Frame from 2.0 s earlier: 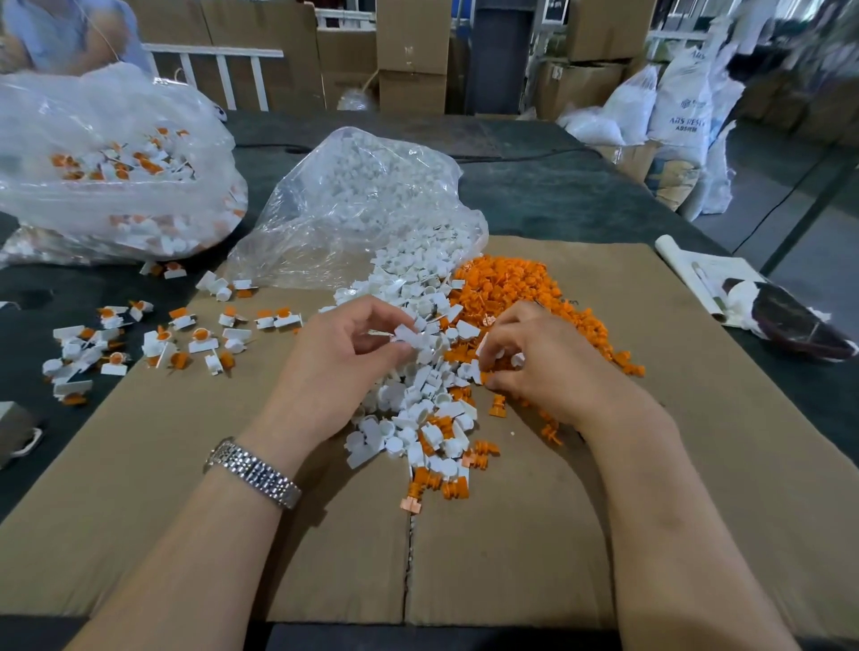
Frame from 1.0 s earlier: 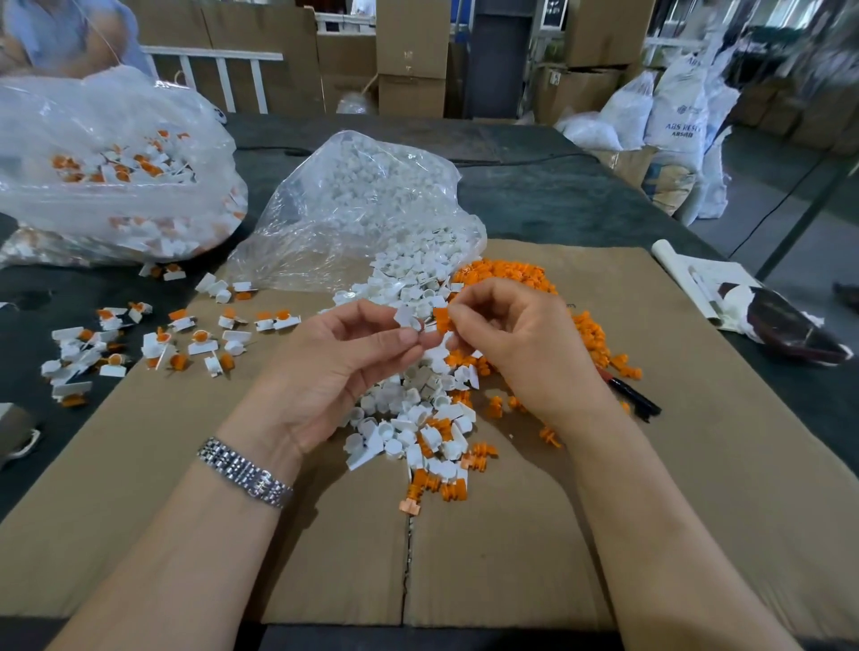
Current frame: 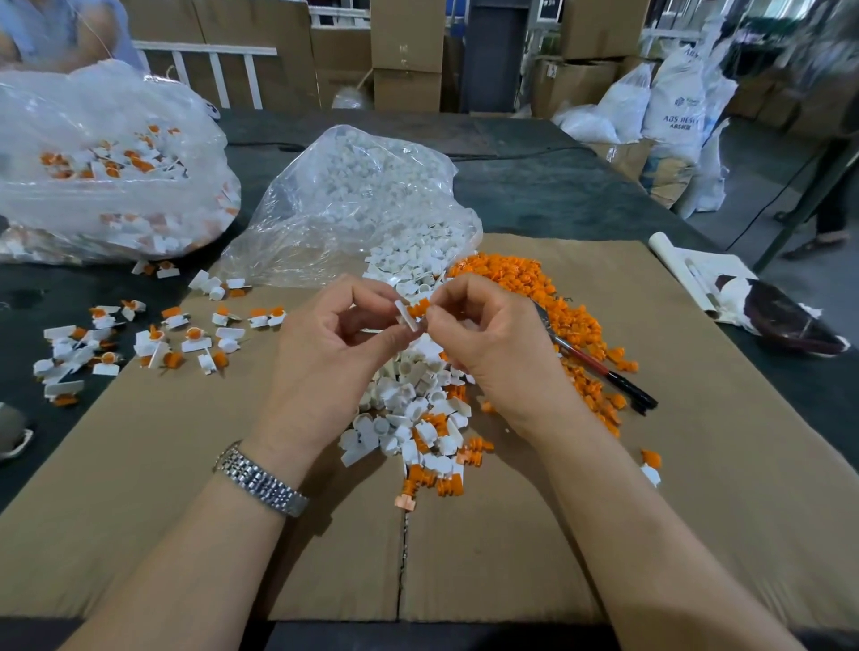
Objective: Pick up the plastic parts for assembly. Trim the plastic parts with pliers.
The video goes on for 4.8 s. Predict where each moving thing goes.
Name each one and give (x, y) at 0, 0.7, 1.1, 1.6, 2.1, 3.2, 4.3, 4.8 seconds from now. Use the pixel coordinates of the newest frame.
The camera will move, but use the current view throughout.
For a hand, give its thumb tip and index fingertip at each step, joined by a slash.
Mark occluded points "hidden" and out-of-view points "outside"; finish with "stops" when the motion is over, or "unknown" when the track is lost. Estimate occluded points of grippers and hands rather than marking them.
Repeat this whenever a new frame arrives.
pliers with red and black handles: (588, 360) (588, 360) (588, 360) (588, 360) (588, 360) (588, 360) (547, 333) (457, 345)
white plastic part: (405, 315) (411, 317) (397, 320) (395, 324) (401, 324) (410, 326) (385, 302) (363, 287)
orange plastic part: (419, 309) (423, 312) (406, 315) (409, 320) (415, 324) (422, 330) (399, 309) (377, 292)
left hand: (418, 333)/(400, 321) (414, 308)/(411, 320) (392, 310)/(396, 311) (400, 313)/(402, 317) (399, 317)/(404, 321) (412, 337)/(409, 333) (393, 319)/(383, 310) (375, 298)/(364, 291)
right hand: (429, 313)/(428, 320) (422, 321)/(434, 327) (401, 335)/(418, 313) (411, 330)/(405, 301) (416, 336)/(413, 313) (418, 342)/(420, 319) (532, 348)/(573, 367) (440, 349)/(452, 384)

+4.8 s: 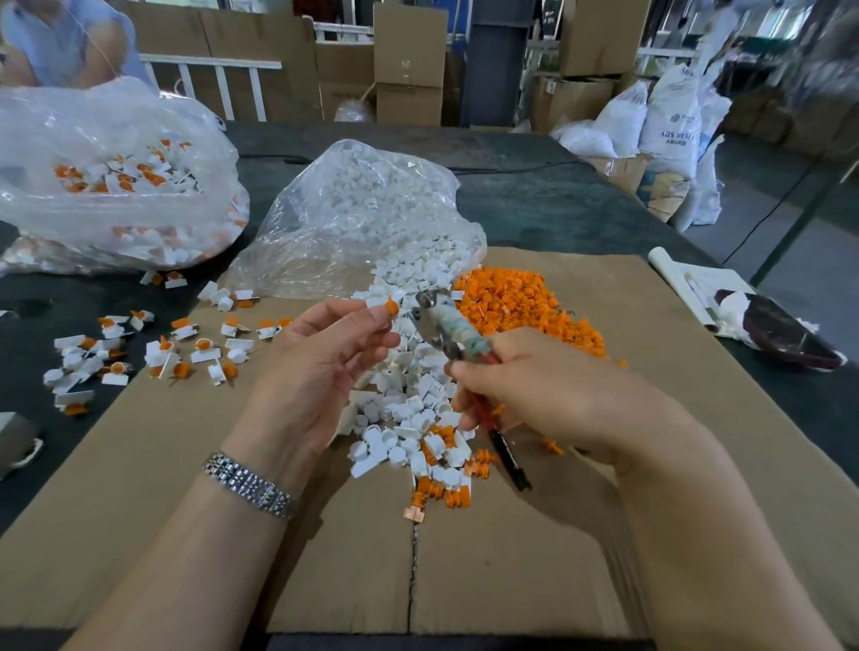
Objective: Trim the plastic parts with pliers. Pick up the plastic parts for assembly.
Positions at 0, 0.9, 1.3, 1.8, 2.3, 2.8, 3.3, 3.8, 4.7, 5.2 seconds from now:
pliers with red and black handles: (470, 360) (445, 382) (436, 375) (549, 320) (529, 339) (589, 361) stops
white plastic part: (378, 303) (383, 309) (385, 317) (316, 343) (253, 367) stops
orange plastic part: (392, 307) (396, 314) (393, 314) (318, 347) (248, 378) stops
white plastic part: hidden hidden hidden hidden hidden (395, 345) (413, 344) (423, 340) (426, 342) (407, 317)
orange plastic part: hidden hidden hidden hidden hidden hidden hidden hidden (437, 340) (423, 317)
left hand: (387, 312)/(375, 305) (392, 324)/(384, 321) (384, 316)/(387, 318) (295, 307)/(303, 301) (367, 369)/(369, 373) (388, 346)/(383, 337) (407, 350)/(407, 338) (415, 362)/(412, 340) (432, 357)/(429, 331) (408, 339)/(408, 317)
right hand: (449, 363)/(461, 397) (420, 370)/(447, 416) (410, 364)/(440, 418) (528, 333)/(560, 320) (507, 332)/(529, 319) (474, 368)/(486, 362) (471, 358)/(479, 358) (489, 338)/(487, 345) (438, 344)/(436, 335) (424, 333)/(425, 290)

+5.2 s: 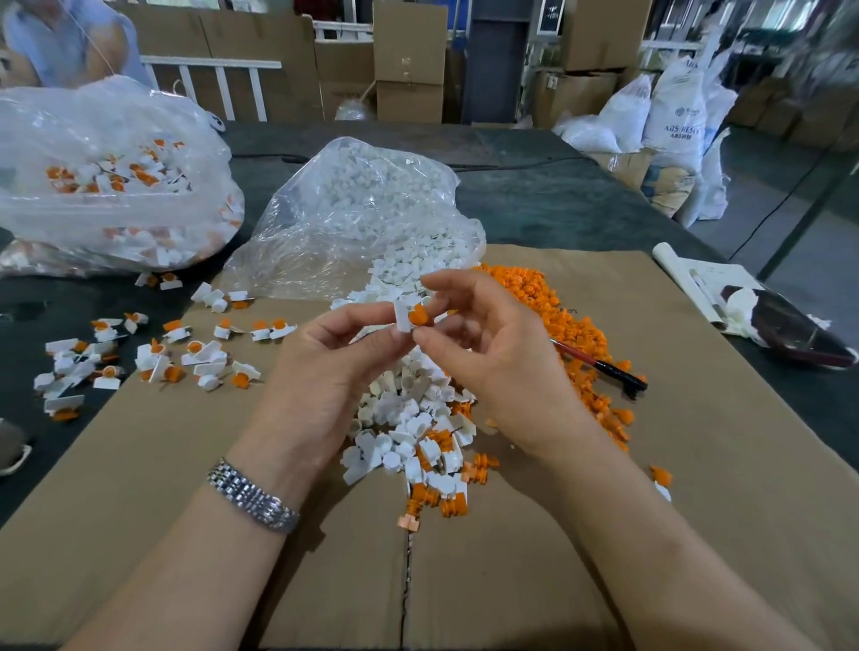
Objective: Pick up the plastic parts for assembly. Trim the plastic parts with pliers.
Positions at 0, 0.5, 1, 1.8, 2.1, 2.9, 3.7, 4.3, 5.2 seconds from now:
pliers with red and black handles: (585, 358) (585, 358) (585, 358) (546, 304) (458, 351) (435, 374) (519, 307) (590, 385) (590, 385)
white plastic part: (403, 315) (405, 322) (409, 326) (382, 318) (361, 301) (371, 309) (379, 318) (397, 346) (423, 340)
orange plastic part: (419, 315) (421, 324) (422, 334) (395, 323) (376, 306) (383, 314) (394, 317) (409, 325) (431, 338)
left hand: (403, 338)/(404, 316) (407, 340)/(414, 314) (417, 338)/(412, 335) (391, 327)/(386, 319) (375, 307)/(366, 304) (378, 316)/(375, 317) (375, 309)/(385, 318) (401, 342)/(410, 351) (423, 353)/(424, 333)
right hand: (420, 332)/(420, 287) (417, 342)/(419, 299) (418, 346)/(423, 318) (534, 314)/(542, 322) (458, 380)/(446, 389) (422, 369)/(433, 416) (496, 319)/(517, 322) (413, 362)/(407, 347) (437, 338)/(437, 338)

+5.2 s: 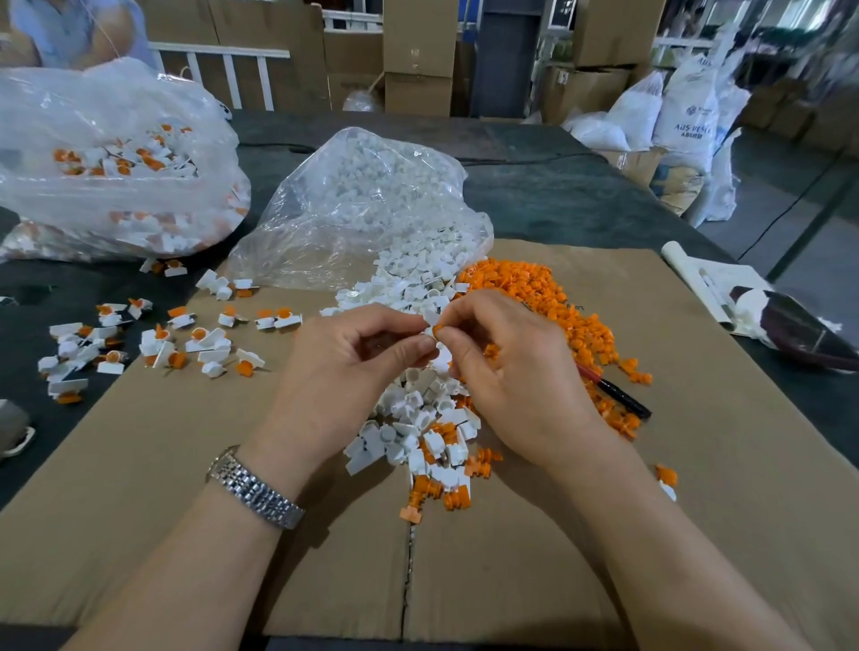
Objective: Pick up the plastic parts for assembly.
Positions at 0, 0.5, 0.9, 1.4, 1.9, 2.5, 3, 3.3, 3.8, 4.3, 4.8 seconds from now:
white plastic part: (429, 333) (429, 337) (295, 309) hidden hidden hidden hidden hidden hidden hidden hidden
left hand: (430, 345)/(431, 325) (427, 343)/(433, 329) (305, 319)/(292, 299) (387, 366)/(380, 352) (388, 366)/(392, 361) (417, 343)/(430, 336) (426, 339)/(433, 317) (428, 342)/(439, 318) (421, 339)/(445, 319) (427, 335)/(434, 327) (428, 344)/(429, 333)
right hand: (444, 331)/(444, 331) (445, 332)/(437, 332) (492, 384)/(496, 371) (481, 373)/(476, 374) (478, 347)/(478, 351) (442, 332)/(440, 327) (443, 330)/(440, 329) (439, 330)/(446, 338) (445, 343)/(439, 314) stops

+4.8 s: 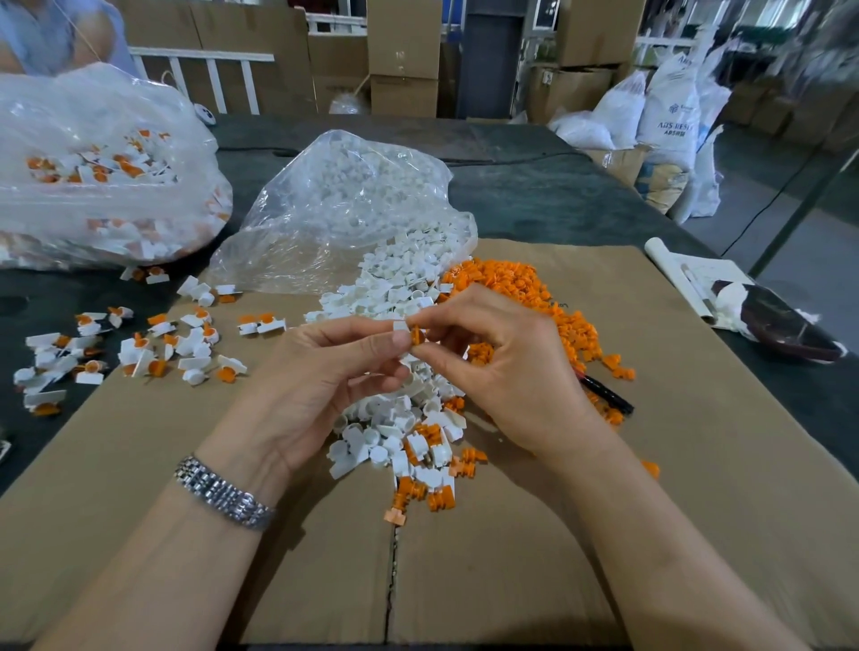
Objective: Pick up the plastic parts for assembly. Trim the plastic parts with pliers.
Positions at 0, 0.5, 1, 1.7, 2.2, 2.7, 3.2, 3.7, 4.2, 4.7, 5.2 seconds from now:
pliers with red and black handles: (599, 389) (521, 356) (513, 354) (429, 359) (407, 361) (511, 303) (515, 338) (587, 365) stops
white plastic part: (400, 328) (385, 320) (377, 314) (364, 302) (361, 308) hidden hidden hidden hidden hidden hidden
orange plastic part: (415, 334) (400, 327) (390, 320) (379, 305) (373, 310) hidden hidden hidden hidden hidden hidden
white plastic part: hidden hidden hidden hidden hidden hidden hidden (346, 319) (369, 319) (404, 329) (409, 336)
left hand: (408, 345)/(410, 334) (397, 333)/(391, 324) (388, 325)/(384, 316) (374, 308)/(371, 310) (371, 317)/(366, 320) (267, 299)/(271, 291) (311, 342)/(313, 329) (355, 334)/(337, 320) (361, 334)/(365, 331) (403, 353)/(411, 323) (418, 340)/(420, 311)
right hand: (420, 345)/(417, 317) (506, 358)/(550, 359) (507, 378)/(544, 375) (412, 360)/(432, 406) (385, 360)/(421, 406) (487, 312)/(517, 324) (487, 346)/(530, 330) (459, 373)/(466, 362) (478, 325)/(480, 318) (445, 320)/(443, 309) (423, 330)/(425, 330)

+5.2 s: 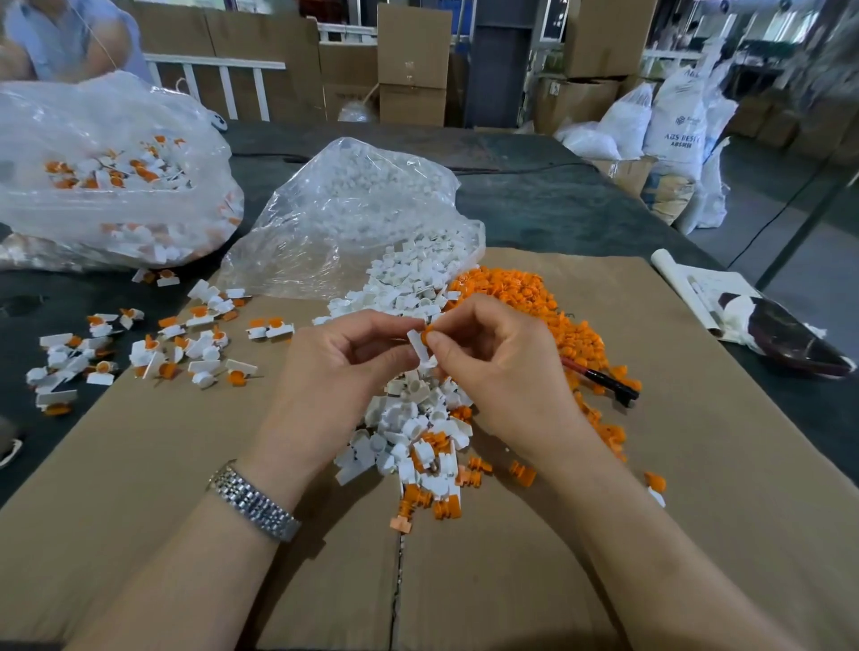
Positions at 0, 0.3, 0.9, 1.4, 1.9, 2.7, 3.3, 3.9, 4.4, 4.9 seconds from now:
pliers with red and black handles: (591, 376) (591, 376) (591, 376) (591, 376) (591, 376) (521, 349) (443, 369) (438, 378) (442, 381) (502, 318)
white plastic part: (417, 345) (406, 331) (410, 329) (407, 337) (405, 335) (388, 320) (366, 306) (368, 316) (377, 324) (366, 325)
orange plastic part: (428, 332) (423, 327) (424, 336) (423, 338) (420, 343) (403, 327) (381, 310) (386, 318) (392, 324) (377, 322)
left hand: (426, 348)/(428, 320) (410, 339)/(420, 312) (407, 335)/(424, 330) (408, 344)/(416, 330) (408, 353)/(418, 341) (398, 334)/(399, 315) (377, 317)/(379, 306) (378, 327)/(380, 321) (385, 334)/(391, 330) (358, 313)/(371, 313)
right hand: (431, 338)/(433, 338) (426, 349)/(421, 307) (426, 350)/(425, 321) (426, 350)/(425, 322) (422, 355)/(419, 324) (519, 360)/(549, 374) (428, 376)/(441, 416) (407, 373)/(449, 420) (408, 374)/(454, 430) (474, 314)/(492, 356)

